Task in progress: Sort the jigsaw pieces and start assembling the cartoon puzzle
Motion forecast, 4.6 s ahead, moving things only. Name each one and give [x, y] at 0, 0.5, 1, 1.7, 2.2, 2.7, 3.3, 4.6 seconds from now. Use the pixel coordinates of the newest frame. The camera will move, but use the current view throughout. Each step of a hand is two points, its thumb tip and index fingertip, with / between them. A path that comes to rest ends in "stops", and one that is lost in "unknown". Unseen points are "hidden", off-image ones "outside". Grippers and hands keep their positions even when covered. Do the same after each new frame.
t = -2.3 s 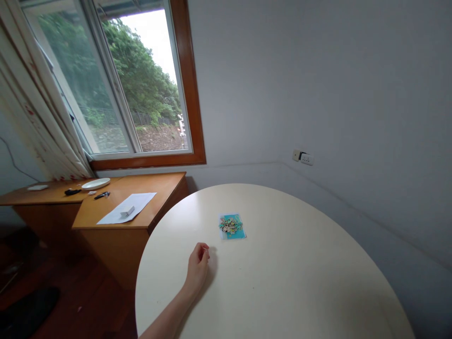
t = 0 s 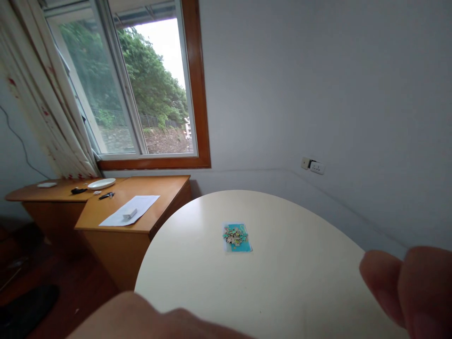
cartoon puzzle picture card: [237, 238] [237, 238] [237, 238] [237, 238] [237, 238] [237, 241] [247, 252] [248, 256]
pile of jigsaw pieces: [235, 236] [235, 236] [235, 236] [235, 236] [235, 236] [235, 236] [246, 250] [249, 259]

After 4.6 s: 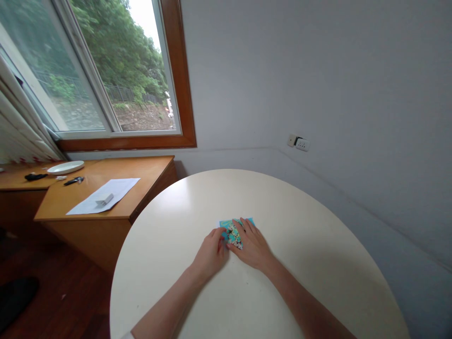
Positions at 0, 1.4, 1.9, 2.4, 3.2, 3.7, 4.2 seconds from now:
cartoon puzzle picture card: [235, 234] [236, 233] [236, 232] [236, 232] [231, 227] [227, 223] [229, 217]
pile of jigsaw pieces: [236, 235] [254, 229] [262, 229] [264, 229] [272, 229] [269, 232] [269, 232]
left hand: [218, 245]/[229, 231] [222, 242]/[224, 228] [228, 248]/[229, 234] [228, 247]/[233, 235] [218, 239]/[221, 230] [209, 233]/[215, 229] [218, 237]/[219, 228]
right hand: [230, 244]/[233, 221] [235, 235]/[231, 225] [236, 231]/[233, 220] [239, 232]/[240, 222] [254, 230]/[251, 221] [239, 239]/[233, 235] [237, 236]/[234, 228]

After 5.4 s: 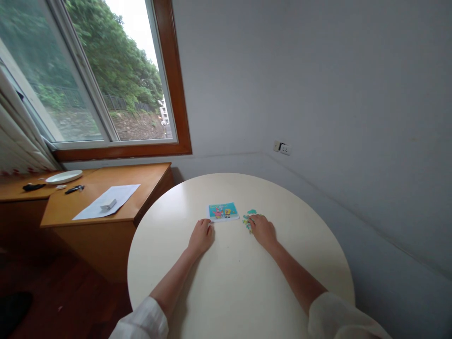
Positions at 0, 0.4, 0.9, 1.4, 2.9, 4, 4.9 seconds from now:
teal jigsaw piece: hidden hidden hidden [237, 222] [229, 228] stops
left hand: [209, 227]/[213, 223] [208, 217]/[211, 215] [210, 218]/[212, 217] [222, 224]/[224, 221] [228, 228]/[231, 229] [224, 222]/[222, 226] [228, 227]/[225, 228]
right hand: [251, 220]/[249, 221] [250, 215]/[248, 217] [257, 216]/[249, 213] [239, 220]/[241, 221] [231, 225]/[231, 228] [239, 220]/[238, 222] [237, 223]/[235, 225]

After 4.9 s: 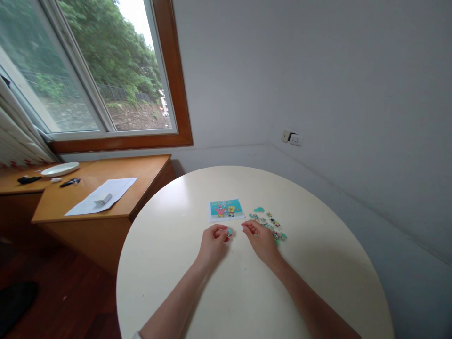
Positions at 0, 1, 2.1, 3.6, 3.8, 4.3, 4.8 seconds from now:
right hand: [243, 226]/[241, 228] [238, 233]/[235, 235] [237, 234]/[234, 237] [264, 225]/[257, 218] [264, 225]/[257, 218] [266, 225]/[255, 215] [261, 227]/[256, 222]

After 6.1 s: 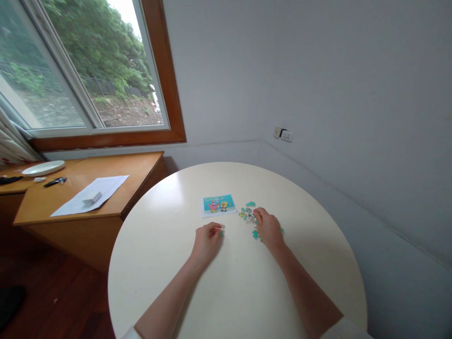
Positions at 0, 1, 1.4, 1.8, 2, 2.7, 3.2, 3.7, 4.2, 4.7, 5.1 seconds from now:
teal jigsaw piece: hidden hidden hidden hidden hidden hidden [247, 222] [237, 231] stops
left hand: [218, 231]/[223, 229] [217, 229]/[223, 229] [217, 229]/[223, 228] [217, 229]/[222, 227] [217, 228]/[221, 226] [238, 245]/[235, 226] [231, 242]/[235, 237] [229, 239]/[234, 236] [237, 247]/[239, 230] [237, 249]/[239, 234] [234, 244]/[237, 233]
right hand: [255, 212]/[252, 212] [252, 213]/[249, 213] [248, 215]/[247, 218] [245, 221]/[240, 221] [243, 224]/[238, 225] [255, 219]/[247, 213] [248, 221]/[246, 221] [235, 232]/[234, 231] [251, 217]/[248, 216] [249, 221]/[248, 219] [250, 221]/[248, 221]

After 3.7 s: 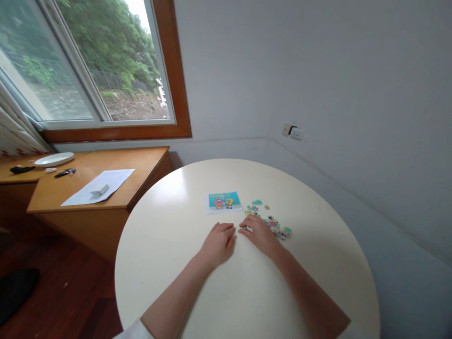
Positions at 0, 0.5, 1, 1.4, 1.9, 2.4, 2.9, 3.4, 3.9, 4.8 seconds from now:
pale multicolored jigsaw piece: hidden hidden hidden [253, 218] [242, 217] [231, 225] [229, 223] [228, 221] [232, 224] [232, 223]
left hand: [234, 237]/[239, 234] [242, 245]/[244, 228] [242, 247]/[244, 233] [239, 242]/[242, 231] [225, 219]/[226, 225] [233, 223]/[230, 226] [227, 222]/[227, 224] [228, 221]/[225, 224] [239, 224]/[236, 229] [237, 222]/[233, 228]
right hand: [240, 229]/[239, 229] [257, 216]/[253, 214] [255, 220]/[254, 218] [256, 219]/[253, 219] [247, 217]/[242, 218] [244, 220]/[239, 214] [253, 223]/[247, 218] [252, 220]/[248, 219] [234, 223]/[235, 229] [233, 223]/[233, 226]

